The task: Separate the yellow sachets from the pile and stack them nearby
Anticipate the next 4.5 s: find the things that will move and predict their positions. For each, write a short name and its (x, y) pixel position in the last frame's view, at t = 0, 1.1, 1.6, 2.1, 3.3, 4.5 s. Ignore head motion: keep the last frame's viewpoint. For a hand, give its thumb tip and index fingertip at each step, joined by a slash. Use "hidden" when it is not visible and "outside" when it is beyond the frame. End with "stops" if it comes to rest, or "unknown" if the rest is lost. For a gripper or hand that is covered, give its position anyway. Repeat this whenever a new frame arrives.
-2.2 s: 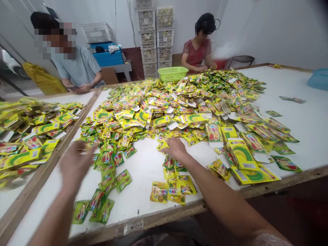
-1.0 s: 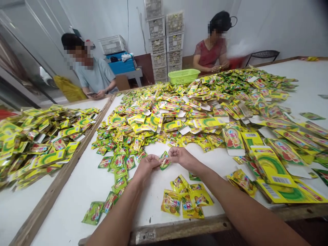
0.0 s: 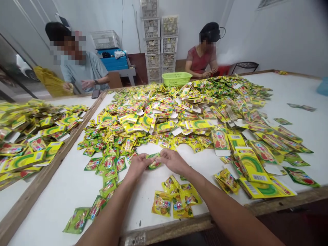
green sachet bunch: (154, 161) (158, 156) (163, 148) (159, 155) (160, 152) hidden
yellow watermelon-print carton: hidden hidden (146, 117) (147, 155) (153, 163) (146, 166)
left hand: (157, 158)/(152, 161) (157, 153)/(154, 153) (142, 123)/(146, 119) (155, 161)/(152, 155) (158, 165)/(157, 159) (152, 163)/(155, 159)
right hand: (159, 156)/(162, 157) (155, 154)/(155, 152) (163, 148)/(162, 145) (160, 154)/(158, 150) (160, 150)/(159, 147) (152, 161)/(153, 160)

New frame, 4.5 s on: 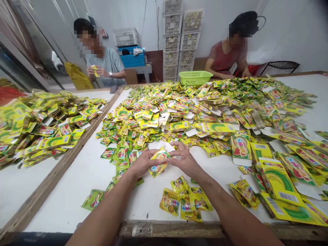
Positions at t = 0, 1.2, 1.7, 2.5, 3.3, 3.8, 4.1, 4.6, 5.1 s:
yellow watermelon-print carton: (159, 163) hidden (34, 173) (34, 173) (34, 173) (34, 173) (34, 173) (34, 173) hidden
green sachet: hidden (180, 163) (181, 149) (167, 157) (178, 149) (173, 160) (170, 159) (178, 153) (173, 154)
yellow sachet: (180, 186) (180, 186) (174, 175) (163, 155) hidden hidden hidden hidden hidden
yellow watermelon-print carton: hidden hidden hidden hidden (151, 112) (167, 154) (167, 148) (168, 160) (166, 164)
left hand: (165, 161)/(167, 157) (120, 145)/(114, 149) (176, 173)/(170, 168) (168, 153)/(162, 152) (150, 121)/(153, 119) (156, 149)/(153, 150) (164, 155)/(161, 147) (164, 154)/(162, 156) (164, 154)/(162, 155)
right hand: (164, 159)/(166, 158) (179, 164)/(183, 164) (180, 150)/(179, 146) (168, 156)/(170, 148) (177, 146)/(175, 145) (170, 160)/(168, 157) (167, 157)/(166, 154) (176, 151)/(174, 148) (172, 151)/(170, 147)

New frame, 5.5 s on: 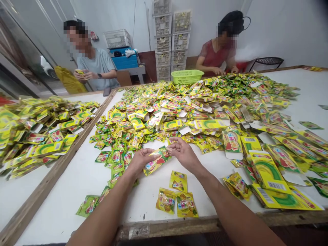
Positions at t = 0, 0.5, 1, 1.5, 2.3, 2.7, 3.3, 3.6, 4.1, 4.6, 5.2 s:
yellow watermelon-print carton: (155, 163) (153, 167) (90, 178) (28, 188) stops
yellow and green sachet bunch: hidden hidden hidden (164, 153) (156, 162) (171, 147) (164, 148) (162, 158) (170, 146) (171, 149) hidden
yellow watermelon-print carton: hidden hidden hidden hidden hidden (162, 132) (157, 141) (155, 146) (155, 157) (159, 161) (158, 158)
right hand: (165, 151)/(165, 143) (161, 153)/(160, 144) (164, 155)/(159, 148) (166, 154)/(164, 151) (159, 159)/(159, 152) (167, 144)/(169, 147) (164, 152)/(161, 149) (160, 156)/(158, 156) (169, 146)/(170, 147) (167, 152)/(171, 153) (164, 146)/(165, 149)

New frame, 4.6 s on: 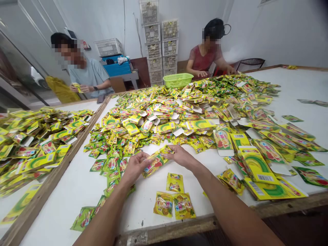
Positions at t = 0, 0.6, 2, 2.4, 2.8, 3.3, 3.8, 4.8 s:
yellow watermelon-print carton: (154, 164) (153, 162) (39, 154) (23, 177) outside outside outside hidden
small green sachet: hidden hidden hidden hidden (153, 162) (162, 159) (156, 162) (155, 155)
left hand: (154, 159)/(150, 160) (154, 157)/(152, 155) (67, 151)/(53, 150) (126, 145)/(121, 151) (152, 159)/(148, 162) (163, 153)/(157, 152) (157, 162)/(152, 153) (153, 158)/(150, 146)
right hand: (162, 155)/(165, 156) (159, 149)/(160, 152) (160, 149)/(159, 151) (158, 153)/(158, 156) (155, 159)/(152, 152) (172, 146)/(172, 143) (156, 156)/(156, 159) (159, 151)/(161, 154)

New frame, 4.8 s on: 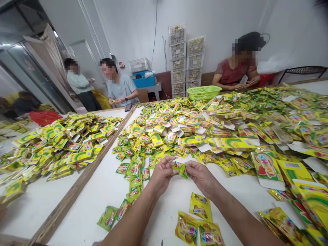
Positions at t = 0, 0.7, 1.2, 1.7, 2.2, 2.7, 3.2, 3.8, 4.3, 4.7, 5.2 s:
small green sachet: (180, 169) (183, 172) (180, 168) (180, 165) (179, 165) (178, 172) (182, 178) (182, 176) (184, 177) (177, 178) (174, 173)
yellow sachet: hidden hidden hidden hidden hidden hidden hidden hidden hidden (194, 169) (182, 170)
left hand: (178, 172)/(175, 159) (183, 169)/(180, 171) (178, 168)/(176, 171) (181, 168)/(179, 173) (176, 167)/(173, 174) (178, 169)/(175, 170) (185, 177)/(179, 178) (184, 180)/(177, 171) (185, 181)/(177, 176) (181, 173)/(173, 174) (178, 166)/(173, 170)
right hand: (185, 166)/(186, 170) (185, 163)/(187, 171) (182, 167)/(182, 170) (184, 163)/(186, 173) (183, 165)/(190, 176) (182, 169)/(190, 177) (179, 171)/(181, 174) (179, 171)/(182, 175) (181, 168)/(183, 174) (191, 162)/(192, 165) (182, 166)/(192, 170)

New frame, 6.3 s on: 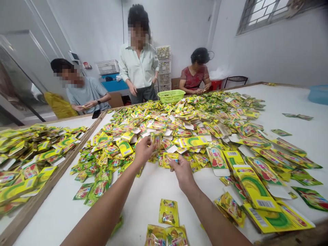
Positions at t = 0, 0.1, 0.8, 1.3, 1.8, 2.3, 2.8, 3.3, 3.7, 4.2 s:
yellow sachet: (171, 160) (169, 161) (157, 173) (158, 175) (156, 171) hidden hidden hidden hidden hidden
yellow watermelon-print carton: (155, 140) (147, 146) (141, 188) (141, 186) (145, 184) (143, 184) (143, 186) (21, 180) outside outside
green sachet: hidden hidden hidden hidden hidden hidden hidden hidden (119, 172) (126, 176)
left hand: (158, 145)/(155, 141) (150, 149)/(143, 142) (141, 188)/(143, 184) (141, 184)/(143, 182) (144, 180)/(146, 178) (142, 180)/(144, 177) (145, 182)/(145, 178) (45, 173)/(19, 172) (127, 175)/(121, 175) (134, 177)/(133, 171)
right hand: (168, 158)/(168, 158) (166, 159)/(166, 159) (153, 173)/(159, 172) (153, 173)/(157, 175) (155, 170)/(158, 170) (150, 177)/(146, 180) (146, 182)/(146, 184) (144, 169)/(144, 173) (134, 173)/(135, 166) (137, 170)/(145, 168)

